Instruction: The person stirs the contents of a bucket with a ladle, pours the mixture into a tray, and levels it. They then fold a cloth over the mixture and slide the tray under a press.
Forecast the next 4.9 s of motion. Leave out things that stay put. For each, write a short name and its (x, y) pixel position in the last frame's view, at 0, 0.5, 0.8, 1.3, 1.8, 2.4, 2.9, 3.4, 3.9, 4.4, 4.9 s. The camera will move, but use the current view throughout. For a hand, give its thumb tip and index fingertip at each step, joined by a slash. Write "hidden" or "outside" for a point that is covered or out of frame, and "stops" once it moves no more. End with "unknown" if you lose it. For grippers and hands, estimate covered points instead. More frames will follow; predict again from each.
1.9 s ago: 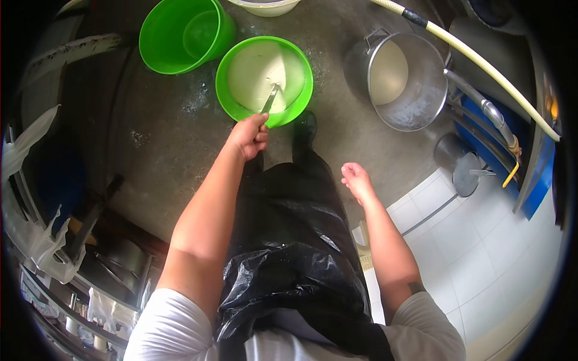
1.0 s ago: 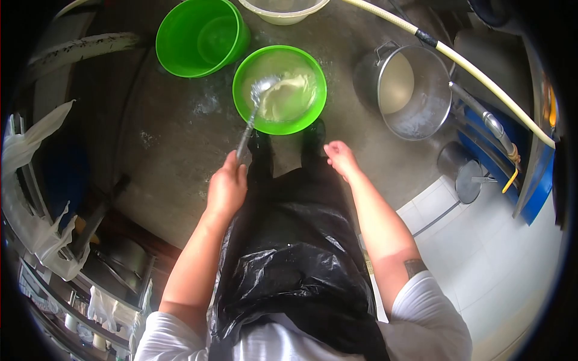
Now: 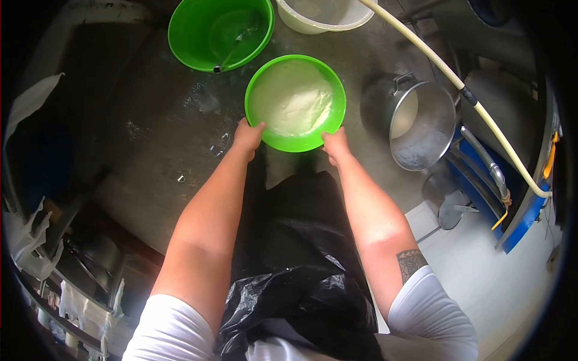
bright green plastic bucket: (295, 104) (242, 156) (136, 295) hidden hidden hidden hidden hidden hidden hidden hidden
left hand: (260, 117)/(249, 118) (217, 185)/(218, 174) (151, 295)/(154, 292) unknown
right hand: (322, 131)/(329, 125) (301, 172)/(302, 161) (191, 296)/(199, 281) unknown

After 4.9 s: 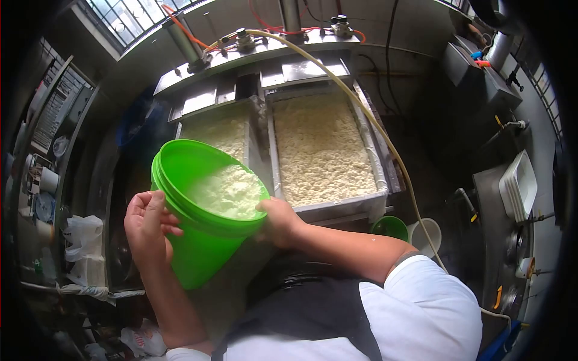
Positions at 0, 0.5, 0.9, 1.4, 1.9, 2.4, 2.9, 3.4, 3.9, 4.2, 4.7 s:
bright green plastic bucket: (207, 209) (268, 204) (280, 196) (289, 157) (311, 92) (253, 279) (391, 301) (415, 283) stops
long-handled metal ladle: (381, 237) (381, 237) (381, 237) (381, 237) (381, 237) (381, 237) (381, 237) (381, 237) (382, 243) (382, 263) (256, 295)
left hand: (156, 187)/(158, 194) (272, 142)/(265, 147) (286, 117)/(279, 126) (313, 238)/(306, 223) (263, 299)/(262, 297) (266, 315)/(264, 318) (251, 328)/(247, 330) (298, 330)/(293, 331) (291, 336)/(288, 339) (297, 321)/(292, 321) (280, 305)/(285, 307)
right hand: (257, 204)/(249, 202) (322, 194)/(311, 205) (315, 183)/(317, 172) (346, 140)/(335, 147) (399, 126)/(386, 118) (317, 283)/(321, 266) (385, 313)/(390, 313) (406, 270)/(408, 270) (387, 251)/(387, 252) (384, 283)/(384, 285) (282, 322)/(278, 313)

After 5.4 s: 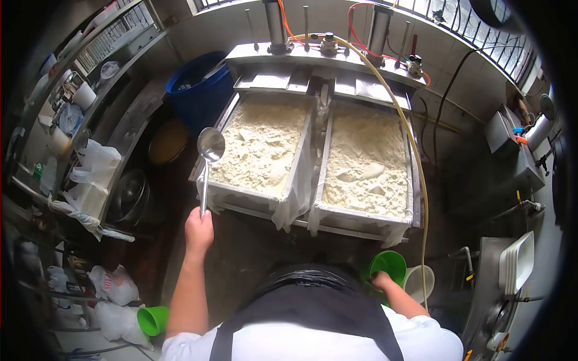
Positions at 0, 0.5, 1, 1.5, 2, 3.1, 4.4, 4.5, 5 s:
long-handled metal ladle: (207, 171) (247, 153) (247, 138) (288, 132) (292, 121) (251, 130) (242, 173) (244, 170) (263, 149)
left hand: (207, 209)/(206, 212) (235, 169)/(238, 173) (216, 157)/(223, 162) (265, 142)/(270, 148) (277, 147)/(276, 150) (233, 144)/(238, 148) (223, 191)/(225, 194) (221, 188)/(225, 191) (237, 171)/(243, 175)
right hand: (367, 280)/(373, 277) (371, 282)/(375, 284) (353, 281)/(357, 283) (351, 297)/(354, 300) (354, 294)/(356, 297) (354, 289)/(359, 290) (356, 278)/(358, 280) (357, 276)/(358, 278) (355, 287)/(361, 291)

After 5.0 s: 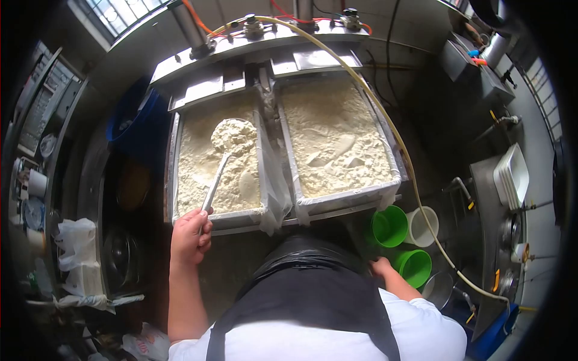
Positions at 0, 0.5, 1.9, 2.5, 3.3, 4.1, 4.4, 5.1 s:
long-handled metal ladle: (222, 166) (257, 134) (282, 145) (338, 125) (328, 184) (324, 108) (335, 139) (320, 165)
left hand: (205, 210)/(213, 211) (233, 185)/(232, 179) (256, 189)/(251, 180) (315, 146)/(314, 136) (286, 206)/(288, 192) (301, 130)/(300, 121) (317, 151)/(308, 155) (287, 200)/(286, 184)
right hand: (368, 259)/(374, 260) (369, 261)/(373, 263) (370, 266)/(374, 267) (373, 275)/(374, 277) (370, 260)/(372, 262) (373, 266)/(374, 268) stops

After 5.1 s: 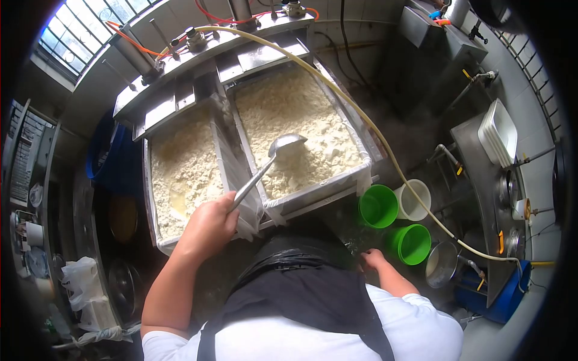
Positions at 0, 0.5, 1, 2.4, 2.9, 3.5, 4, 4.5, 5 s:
long-handled metal ladle: (266, 168) (268, 197) (257, 126) (302, 102) (335, 150) (334, 159) (310, 160) (291, 125) (303, 115)
left hand: (237, 210)/(237, 194) (235, 231)/(234, 215) (232, 161)/(230, 150) (292, 121)/(286, 119) (306, 189)/(312, 165) (316, 199)/(304, 187) (288, 199)/(281, 187) (276, 157)/(269, 147) (270, 137)/(276, 123)
right hand: (361, 253)/(365, 253) (358, 247)/(361, 249) (369, 247)/(372, 249) (384, 257)/(385, 260) (399, 234)/(399, 237) (399, 229)/(400, 231) (393, 228)/(395, 230) (381, 212)/(382, 212) (397, 239)/(397, 242)

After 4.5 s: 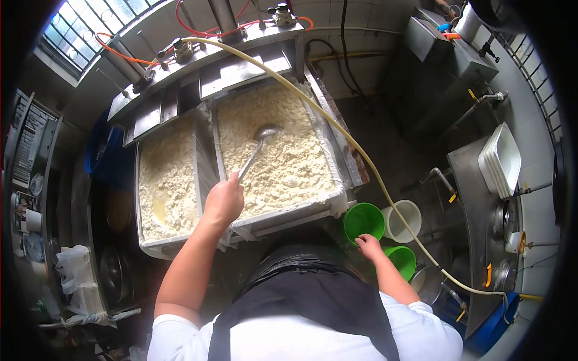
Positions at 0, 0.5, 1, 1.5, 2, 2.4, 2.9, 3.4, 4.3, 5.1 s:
long-handled metal ladle: (256, 152) (268, 142) (253, 120) (247, 166) (243, 190) (236, 213) (231, 168) (229, 126) (237, 202) (254, 175)
left hand: (236, 184)/(232, 172) (231, 164)/(240, 150) (238, 146)/(237, 140) (229, 196)/(226, 183) (224, 241)/(218, 223) (211, 263)/(206, 245) (209, 210)/(206, 195) (218, 148)/(217, 144) (223, 247)/(215, 232) (234, 210)/(231, 197)
right hand: (356, 238)/(358, 238) (371, 265)/(372, 268) (371, 258)/(372, 260) (368, 257)/(370, 259) (364, 251)/(366, 252) (363, 249)/(366, 251) (364, 247)/(366, 248) (366, 254)/(368, 257) (361, 248)/(363, 249) (362, 247)/(364, 248)

